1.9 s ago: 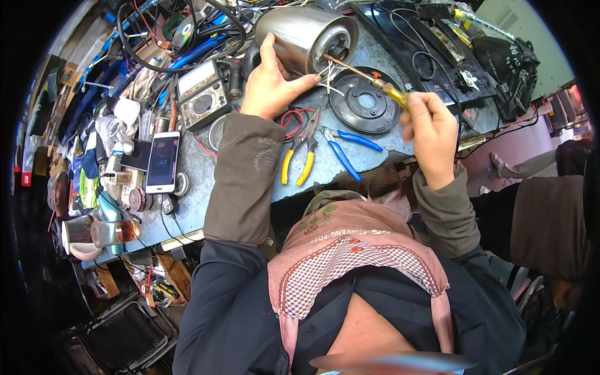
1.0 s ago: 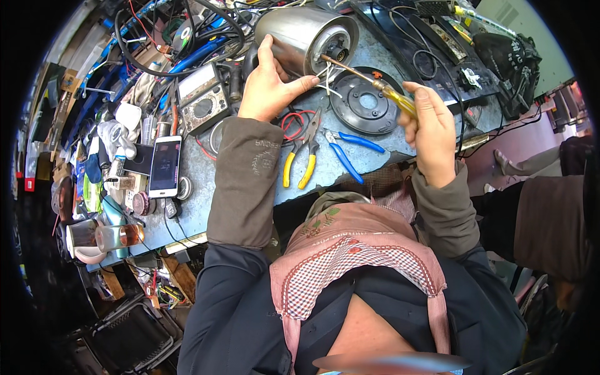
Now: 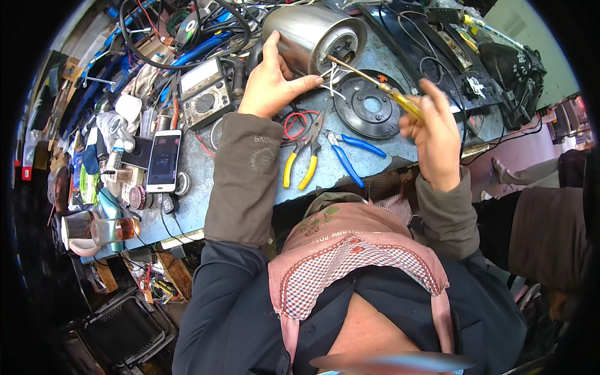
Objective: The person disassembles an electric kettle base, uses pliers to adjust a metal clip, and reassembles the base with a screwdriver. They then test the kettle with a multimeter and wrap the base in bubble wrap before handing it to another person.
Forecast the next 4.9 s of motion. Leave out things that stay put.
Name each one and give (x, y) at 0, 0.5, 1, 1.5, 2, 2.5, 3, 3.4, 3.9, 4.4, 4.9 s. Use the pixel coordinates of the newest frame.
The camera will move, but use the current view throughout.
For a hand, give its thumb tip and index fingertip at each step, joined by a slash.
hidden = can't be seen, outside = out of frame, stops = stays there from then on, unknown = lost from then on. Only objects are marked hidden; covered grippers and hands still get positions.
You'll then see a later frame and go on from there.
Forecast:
stainless steel electric kettle: (312, 39) (312, 40) (310, 40) (311, 39) (311, 39) (310, 39) (284, 36) stops
yellow-handled screwdriver: (385, 88) (384, 89) (383, 89) (383, 86) (383, 84) (418, 65) (412, 66) (408, 67) (402, 68) stops
left hand: (320, 83)/(272, 38) (320, 85)/(273, 39) (318, 85)/(271, 39) (319, 84)/(271, 39) (318, 83)/(271, 38) (295, 53)/(268, 30) (238, 42)/(244, 32) (238, 43)/(237, 31) (243, 32)/(245, 17) (249, 31)/(249, 22) (249, 22)/(250, 8)
right hand: (420, 93)/(416, 81) (417, 93)/(419, 78) (418, 100)/(413, 87) (418, 101)/(415, 85) (416, 97)/(408, 91) (436, 88)/(430, 80) (294, 37)/(294, 7) (298, 47)/(297, 8) (289, 43)/(292, 6) stops

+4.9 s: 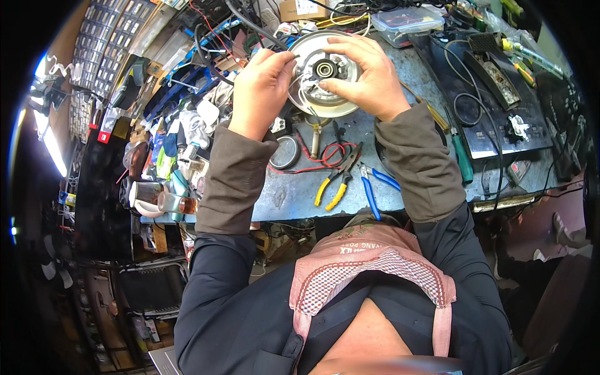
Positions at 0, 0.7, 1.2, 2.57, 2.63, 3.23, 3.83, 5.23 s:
left hand: (293, 64)/(292, 52) (293, 77)/(299, 65) (301, 73)/(306, 64) (321, 98)/(323, 92) (321, 101)/(323, 95) (321, 98)/(324, 88) (315, 102)/(317, 94) (317, 94)/(314, 87)

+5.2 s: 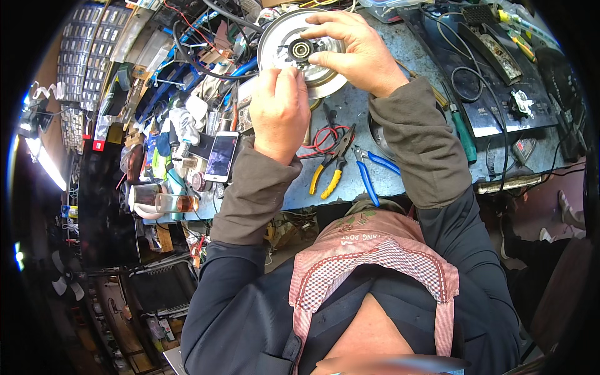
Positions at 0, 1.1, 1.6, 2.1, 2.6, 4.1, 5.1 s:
yellow-handled pliers: (333, 162) (333, 162) (333, 162) (340, 159) (358, 153) (280, 83) (294, 54)
left hand: (301, 78)/(296, 70) (288, 51)/(282, 39) (263, 47)/(262, 45) (254, 48)/(255, 46) stops
right hand: (313, 56)/(304, 35) (321, 47)/(314, 25) (322, 35)/(316, 16) (319, 202)/(324, 177) (356, 172)/(361, 162) (292, 90)/(276, 101) (320, 73)/(306, 55)

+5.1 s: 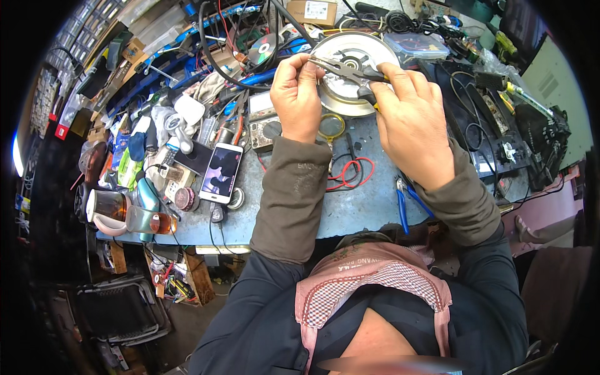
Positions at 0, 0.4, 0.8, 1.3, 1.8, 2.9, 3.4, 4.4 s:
stainless steel electric kettle: (353, 75) (354, 75) (353, 75) (352, 76) (339, 78) (330, 81) (336, 79) (329, 77)
yellow-handled pliers: (361, 82) (356, 80) (357, 78) (371, 189) (381, 186) stops
left hand: (311, 62)/(313, 59) (310, 61)/(311, 56) (308, 61)/(310, 56) (311, 60)/(311, 56) (328, 75)/(325, 66) (315, 94)/(315, 86) (317, 94)/(318, 86) (320, 91)/(322, 86)
right hand: (385, 108)/(378, 88) (378, 102)/(375, 94) (380, 96)/(374, 88) (383, 204)/(385, 189) (341, 91)/(346, 59) (340, 91)/(346, 65) (352, 80)/(362, 56) (341, 88)/(345, 63)

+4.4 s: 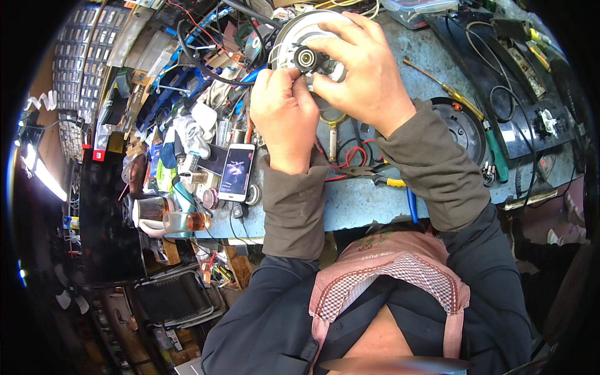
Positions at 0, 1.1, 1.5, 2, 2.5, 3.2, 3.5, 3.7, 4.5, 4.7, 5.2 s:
stainless steel electric kettle: (311, 61) (369, 47) (385, 56) (389, 64) (381, 58) (377, 72) (382, 73) stops
round black kettle base cover: (449, 134) (449, 134) (449, 134) (448, 140) (450, 132) (399, 147) (396, 145) (395, 150) (393, 154) stops
left hand: (301, 79)/(299, 74) (368, 92)/(318, 48) (394, 108)/(342, 58) (400, 119)/(345, 69) (394, 112)/(337, 67) (380, 129)/(333, 78) (412, 137)/(414, 124) (405, 136)/(405, 131) (403, 141)/(408, 139) (401, 142)/(402, 141) (408, 145)/(406, 143)
right hand: (319, 72)/(312, 44) (469, 141)/(470, 123) (460, 176)/(460, 169) (465, 147)/(474, 139) (464, 169)/(480, 161) (424, 131)/(428, 112) (430, 133)/(419, 119) (428, 133)/(417, 121) (430, 135)/(418, 123) (432, 138)/(420, 126) (435, 136)/(422, 125)

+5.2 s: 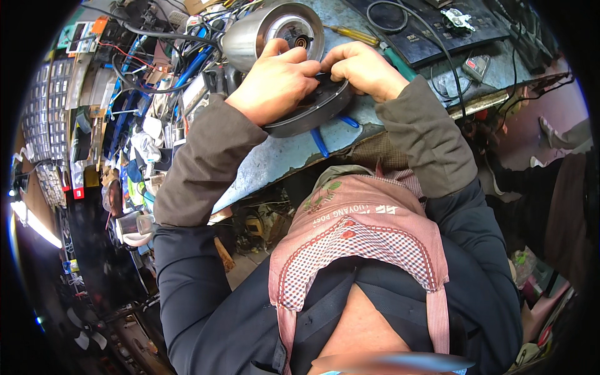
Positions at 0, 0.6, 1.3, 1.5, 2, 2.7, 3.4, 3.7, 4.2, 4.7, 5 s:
stainless steel electric kettle: (273, 37) (273, 37) (273, 37) (273, 37) (262, 29) (243, 37) (237, 36) (241, 32) (247, 34) (244, 40) (244, 44)
round black kettle base cover: (307, 106) (307, 100) (294, 87) (293, 86) (290, 64) (268, 32) (255, 30) (262, 25) (283, 23) (298, 21) (310, 15)
left hand: (306, 91)/(305, 90) (306, 93)/(309, 87) (226, 63)/(241, 28) (248, 121)/(240, 63) (289, 103)/(241, 49) (242, 78)/(215, 51) (225, 71)/(209, 49) (224, 58)/(209, 43) (262, 63)/(228, 40) (266, 72)/(224, 41) (263, 70)/(217, 41)
right hand: (333, 74)/(320, 70) (327, 66)/(320, 67) (319, 60)/(319, 69) (321, 56)/(322, 64) (311, 54)/(313, 52) (292, 18)/(293, 30) (279, 12)/(285, 13) (285, 14)/(295, 11) (271, 64)/outside (282, 69)/outside (303, 58)/outside

